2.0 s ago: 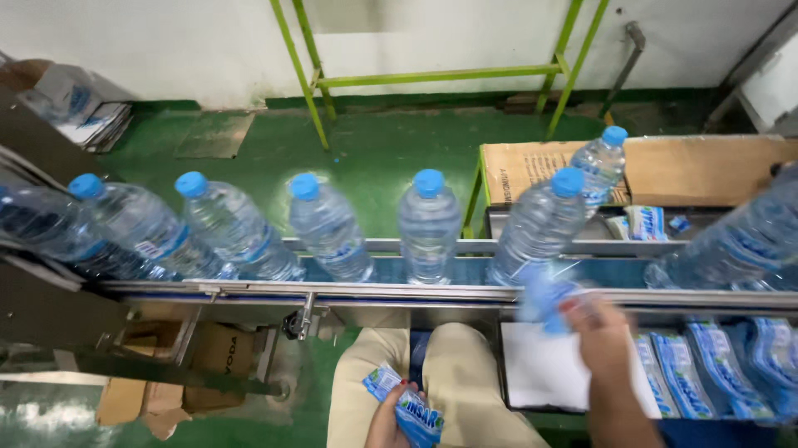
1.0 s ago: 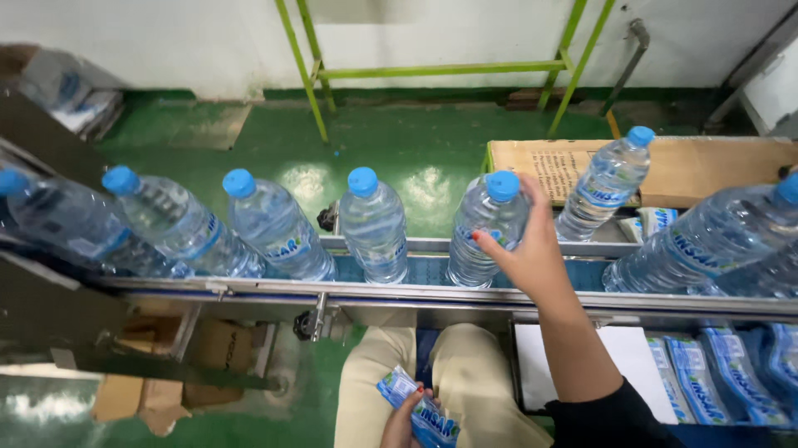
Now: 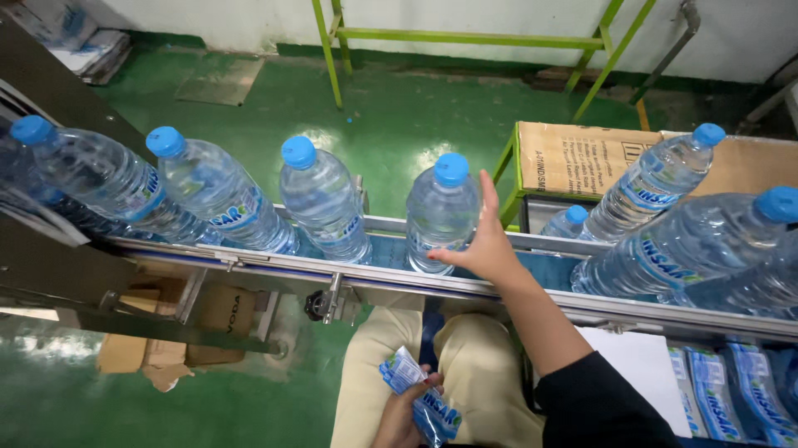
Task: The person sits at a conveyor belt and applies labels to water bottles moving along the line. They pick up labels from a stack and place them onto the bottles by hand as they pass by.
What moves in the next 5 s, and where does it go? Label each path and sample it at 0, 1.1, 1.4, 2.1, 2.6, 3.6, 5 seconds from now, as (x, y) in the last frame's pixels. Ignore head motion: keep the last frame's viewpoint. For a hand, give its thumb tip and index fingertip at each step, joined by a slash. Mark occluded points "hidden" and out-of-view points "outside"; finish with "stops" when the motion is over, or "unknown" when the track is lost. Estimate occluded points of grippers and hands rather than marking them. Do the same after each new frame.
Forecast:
stack of blue labels: (420, 396) (222, 240) (195, 212) (101, 250) (389, 393) (432, 403) (433, 403)
blue sleeve label: (436, 243) (359, 244) (359, 244) (359, 244) (359, 244) (359, 244) hidden
blue sleeve label: hidden (520, 364) (548, 360) (626, 233) (556, 260) (205, 216) (205, 216)
blue sleeve label: hidden hidden hidden hidden hidden outside (311, 230)
left hand: (429, 383)/(424, 370) (271, 232)/(197, 236) (228, 204)/(163, 222) (142, 217)/(71, 251) (403, 384)/(395, 356) (445, 388)/(437, 378) (446, 389)/(439, 383)
right hand: (431, 257)/(487, 176) (540, 360)/(534, 357) (560, 361)/(561, 377) (604, 254)/(684, 206) (539, 268)/(646, 219) outside (590, 298)/(655, 278)

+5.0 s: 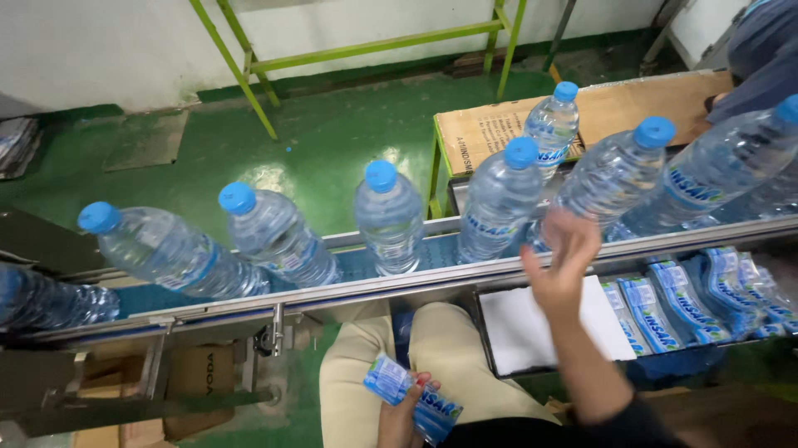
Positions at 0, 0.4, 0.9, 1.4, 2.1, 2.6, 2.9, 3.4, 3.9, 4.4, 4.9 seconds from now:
stack of blue labels: (413, 397) (407, 391) (406, 390) (405, 387) (410, 386) (401, 395) (400, 395) (320, 370) (248, 289) (242, 287) (213, 291)
blue sleeve label: hidden hidden (429, 366) (519, 152) (406, 239) (358, 239) stops
blue sleeve label: hidden hidden hidden hidden hidden hidden hidden (566, 292) (536, 179) (483, 207) (454, 230)
left hand: (421, 381)/(416, 376) (420, 376)/(414, 374) (414, 371)/(410, 363) (410, 370)/(400, 366) (414, 369)/(405, 362) (403, 379)/(401, 373) (415, 377)/(410, 377) (346, 362)/(322, 353) (287, 272)/(251, 262) (286, 269)/(231, 265) (254, 277)/(211, 280)
right hand: (513, 258)/(558, 224) (437, 388)/(436, 385) (457, 355)/(456, 356) (557, 135)/(551, 121) (451, 213)/(494, 147) (446, 274)/(492, 219) (431, 399)/(434, 389) (629, 326)/(609, 303) (536, 191)/(584, 135) (471, 216)/(566, 146) (447, 249)/(502, 163)

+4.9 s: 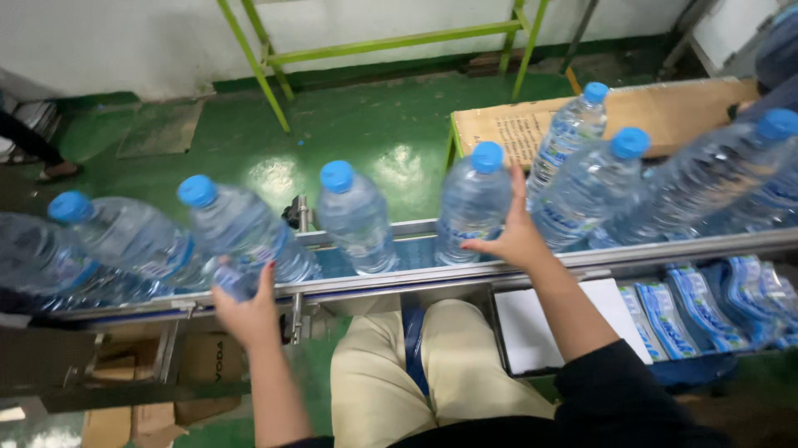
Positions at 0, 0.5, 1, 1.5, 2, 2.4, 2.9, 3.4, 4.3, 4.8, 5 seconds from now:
stack of blue labels: (233, 279) (379, 377) (376, 374) (407, 378) (395, 386) (384, 385) (387, 387) (389, 387) (404, 390) stops
blue sleeve label: (471, 230) (327, 246) (327, 246) (327, 246) (327, 246) (327, 246) (327, 246) (327, 246) (327, 246) hidden hidden
blue sleeve label: hidden hidden hidden (430, 381) (653, 175) (509, 186) (461, 221) (210, 250) stops
blue sleeve label: hidden hidden hidden hidden hidden hidden hidden hidden (686, 213) (521, 172) (473, 212)
left hand: (273, 267)/(232, 268) (390, 364)/(392, 362) (392, 363)/(397, 350) (408, 372)/(416, 362) (394, 372)/(398, 361) (379, 371)/(386, 363) (390, 377)/(393, 365) (396, 378)/(395, 372) (408, 371)/(403, 365) (405, 370)/(400, 366) (410, 366)/(408, 363)
right hand: (464, 248)/(524, 165) (432, 399)/(428, 361) (446, 372)/(444, 363) (451, 373)/(447, 369) (697, 194)/(699, 232) (501, 189)/(549, 132) (437, 225)/(517, 162) (444, 295)/(470, 241) (684, 259)/(690, 253) (531, 197)/(607, 125) (501, 221)/(580, 156)

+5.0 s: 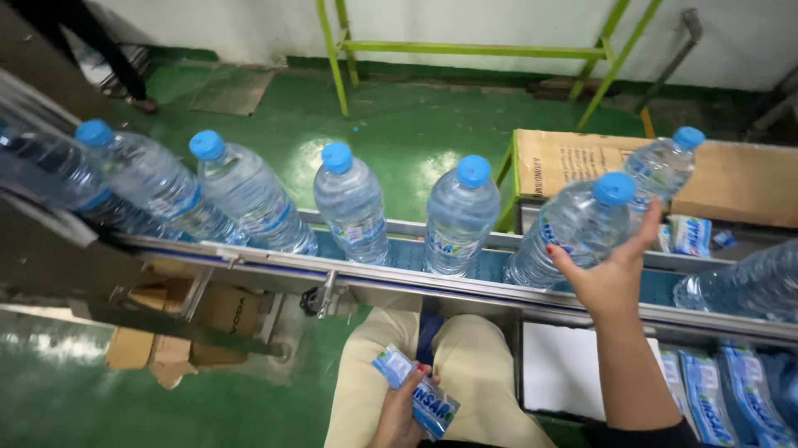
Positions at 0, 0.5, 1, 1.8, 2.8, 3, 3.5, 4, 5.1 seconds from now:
stack of blue labels: (415, 391) (420, 391) (427, 390) (420, 403) (436, 399) (437, 399) (440, 392) (434, 386) (412, 399)
blue sleeve label: (564, 239) (487, 265) (87, 220) stops
blue sleeve label: hidden hidden hidden outside (598, 231) (570, 237) (490, 271) (411, 273) (411, 273)
left hand: (421, 370)/(419, 367) (423, 375)/(421, 364) (438, 374)/(434, 372) (427, 381)/(424, 376) (442, 379)/(437, 373) (441, 379)/(437, 373) (446, 380)/(443, 367) (450, 376)/(446, 376) (419, 377)/(415, 373)
right hand: (554, 250)/(658, 202) (519, 245)/(612, 197) (463, 367)/(495, 333) outside (605, 222)/(610, 212) (588, 227)/(604, 228) (537, 245)/(593, 196) (464, 401)/(473, 362) (785, 296)/(769, 309)

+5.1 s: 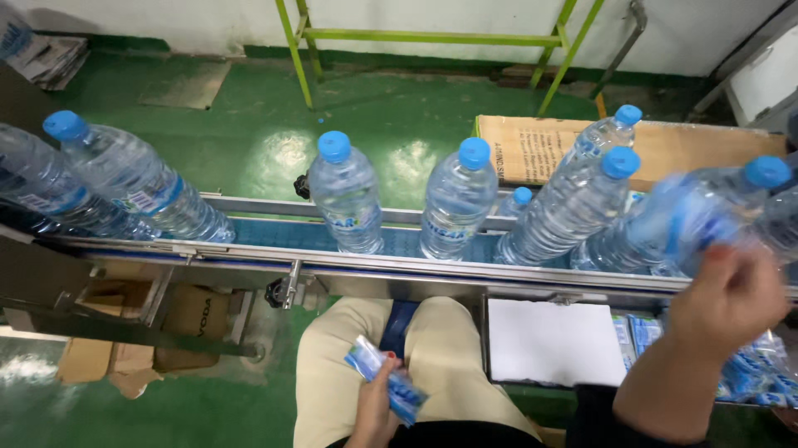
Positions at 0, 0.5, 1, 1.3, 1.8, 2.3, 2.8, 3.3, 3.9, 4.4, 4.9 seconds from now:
stack of blue labels: (385, 380) (287, 215) (242, 227) (285, 310) (384, 334) (396, 344) (388, 345) (386, 347) (390, 349) (387, 351) (418, 363)
blue sleeve label: (353, 224) (270, 228) (236, 210) (201, 199) (201, 199) (201, 199) (201, 199) (201, 199) (201, 199) hidden hidden
blue sleeve label: (680, 221) (471, 216) (406, 199) (410, 202) (381, 207) stops
blue sleeve label: hidden hidden hidden hidden hidden (423, 328) (716, 149) (547, 183) (476, 209) (431, 217) (431, 217)
left hand: (391, 357)/(388, 354) (334, 213)/(273, 194) (294, 219)/(240, 206) (305, 298)/(297, 281) (397, 320)/(395, 317) (402, 325)/(398, 318) (391, 324)/(389, 318) (393, 328)/(389, 323) (393, 330)/(392, 324) (395, 334)/(396, 330) (428, 349)/(423, 342)
right hand: (707, 248)/(695, 262) (524, 205)/(593, 146) (486, 210)/(568, 146) (454, 232)/(529, 160) (424, 348)/(436, 309) (452, 332)/(454, 331) (670, 176)/(674, 178) (526, 202)/(581, 143) (468, 219)/(554, 173) (459, 266)/(484, 231) (458, 361)/(453, 360)

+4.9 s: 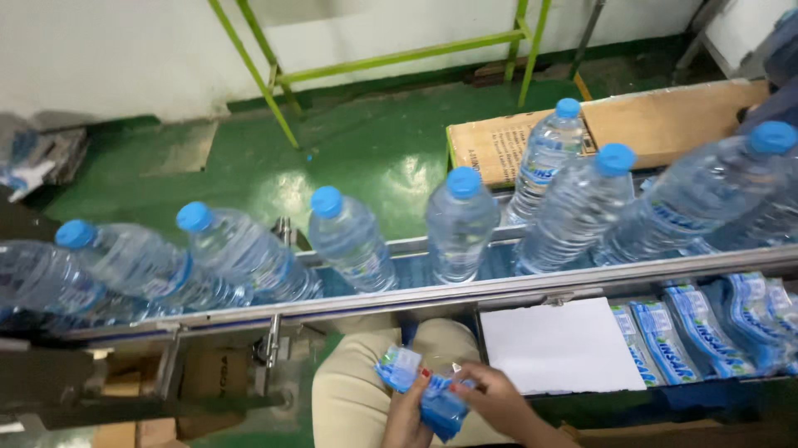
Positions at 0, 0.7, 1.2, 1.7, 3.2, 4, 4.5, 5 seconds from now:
stack of blue labels: (421, 391) (402, 398) (398, 400) (400, 395) (403, 401) (405, 404) stops
blue sleeve label: hidden (522, 193) (476, 234) (312, 260) stops
blue sleeve label: hidden hidden hidden hidden (502, 222) (419, 263) (380, 271) (380, 271)
left hand: (428, 374)/(424, 367) (404, 375)/(403, 375) (398, 379)/(397, 375) (408, 381)/(401, 375) (406, 381)/(402, 376) (408, 386)/(406, 381) stops
right hand: (456, 384)/(452, 384) (529, 201)/(555, 185) (464, 245)/(536, 192) (466, 326)/(481, 293) (547, 196)/(600, 153) (470, 227)/(547, 176) (475, 298)/(475, 309) (473, 371)/(481, 370)

